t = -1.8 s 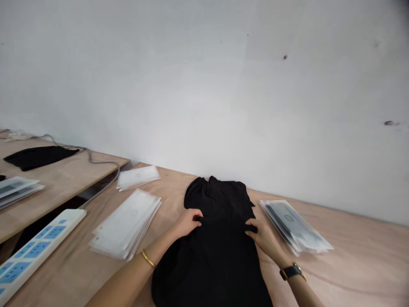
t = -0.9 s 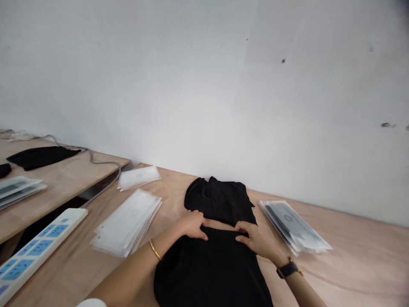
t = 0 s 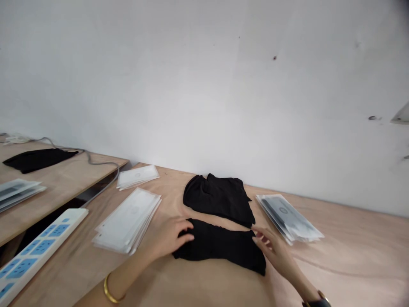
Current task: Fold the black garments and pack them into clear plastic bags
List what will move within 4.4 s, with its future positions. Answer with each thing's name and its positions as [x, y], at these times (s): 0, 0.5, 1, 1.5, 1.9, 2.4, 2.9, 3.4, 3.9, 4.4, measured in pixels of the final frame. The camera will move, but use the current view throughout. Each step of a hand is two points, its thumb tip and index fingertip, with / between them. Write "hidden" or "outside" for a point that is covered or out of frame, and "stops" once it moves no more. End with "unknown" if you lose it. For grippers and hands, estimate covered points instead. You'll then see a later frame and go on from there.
black balaclava: [220, 244] [219, 235] [220, 235] [227, 242] [234, 246] [233, 249] [234, 252] [237, 265] [236, 254] [234, 254]
left hand: [192, 237]/[194, 229] [188, 228]/[184, 225] [183, 238]/[183, 234] [209, 225]/[218, 238] [221, 235]/[224, 240] [214, 259]/[210, 224] [205, 270]/[212, 248] [227, 235]/[235, 260] [232, 232]/[225, 226] [229, 231]/[225, 227]
right hand: [254, 240]/[250, 233] [255, 214]/[255, 210] [198, 257]/[198, 236] [233, 248]/[224, 242] [239, 269]/[254, 244] [241, 287]/[240, 264] [254, 290]/[245, 265] [255, 270]/[247, 263] [250, 238]/[248, 240] [249, 240]/[234, 238]

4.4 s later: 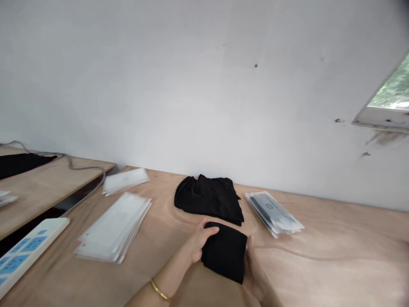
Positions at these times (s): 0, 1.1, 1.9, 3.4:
black balaclava: [225, 252] [210, 257] [215, 269] [190, 248]
clear plastic bag with logo: [114, 224] [176, 243] [184, 246] [186, 249]
left hand: [219, 229]/[216, 226] [194, 240]/[192, 242] [197, 246]/[196, 251] [203, 286]/[195, 294]
right hand: [238, 236]/[225, 236] [210, 248]/[207, 238] [216, 256]/[213, 245] [201, 279]/[202, 293]

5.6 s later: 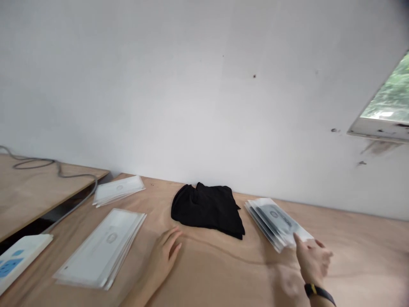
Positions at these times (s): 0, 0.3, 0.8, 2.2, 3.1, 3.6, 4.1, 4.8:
black balaclava: [208, 208] [208, 209] [206, 216] [196, 277] [204, 263] [207, 262] [206, 250] [199, 269]
left hand: [177, 241]/[183, 231] [177, 220]/[184, 219] unknown

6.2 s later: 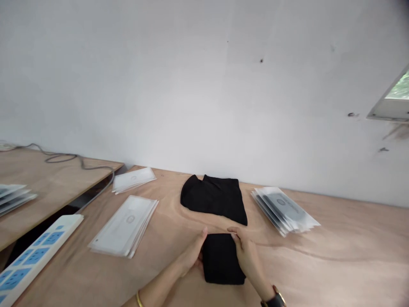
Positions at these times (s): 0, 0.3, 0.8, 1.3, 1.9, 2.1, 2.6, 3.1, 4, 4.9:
black balaclava: [223, 258] [218, 257] [220, 247] [234, 241] [214, 253] [213, 252] [218, 241] [210, 244] [196, 249] [196, 248]
clear plastic bag with logo: [124, 224] [124, 224] [124, 224] [122, 226] [181, 243] [178, 240] [195, 238] [191, 248] [191, 253] [195, 247]
left hand: [207, 230]/[215, 248] [211, 237]/[207, 234] [212, 227]/[211, 228] [139, 220]/[139, 222] [196, 234]/[194, 239] [196, 234]/[196, 240] [202, 234]/[203, 242] [209, 238]/[208, 247] [212, 294]/[205, 299] [200, 254]/[199, 225]
right hand: [234, 233]/[228, 231] [228, 233]/[225, 227] [231, 235]/[221, 233] [236, 232]/[239, 226] [216, 252]/[213, 239] [216, 248]/[213, 234] [218, 236]/[220, 227] unknown

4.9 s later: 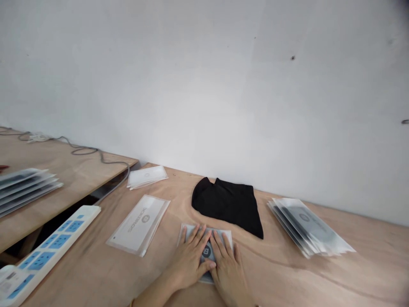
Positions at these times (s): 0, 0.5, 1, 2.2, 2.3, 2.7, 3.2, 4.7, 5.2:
black balaclava: [207, 254] [222, 251] hidden hidden hidden hidden hidden hidden hidden
black balaclava: [228, 204] [228, 204] [228, 204] [216, 234] [217, 234] [218, 241] [217, 244] [223, 247] [228, 227]
clear plastic bag with logo: [206, 253] [223, 249] [320, 223] stops
left hand: [211, 262]/[211, 231] [193, 238]/[194, 219] [192, 222]/[202, 216] [207, 205]/[206, 202] [206, 207]/[206, 203] [199, 210]/[206, 214] [215, 215]/[217, 207] [200, 231]/[199, 222] [197, 250]/[194, 247]
right hand: [213, 262]/[208, 237] [257, 242]/[255, 244] [322, 234]/[339, 239] [244, 210]/[239, 206] [244, 213]/[239, 207] [256, 225]/[243, 221] [242, 221]/[240, 219] [257, 239]/[261, 239] [246, 192]/[245, 184]

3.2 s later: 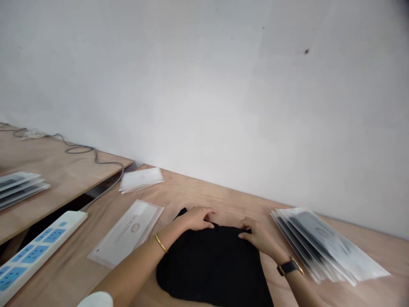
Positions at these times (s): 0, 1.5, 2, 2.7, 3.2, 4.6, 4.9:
black balaclava: [213, 263] [219, 271] [226, 243] [226, 274] [239, 253] [238, 279] [238, 270]
left hand: [212, 227]/[214, 218] [193, 247]/[194, 235] [190, 270]/[187, 265] [223, 262]/[222, 276] [225, 250]/[227, 251] [229, 252]/[230, 250] [223, 239]/[223, 240]
right hand: [243, 235]/[240, 233] [259, 259]/[263, 259] [248, 202]/[246, 192] outside/[221, 301] [248, 280]/[256, 249] [251, 267]/[256, 254] [252, 264]/[254, 254]

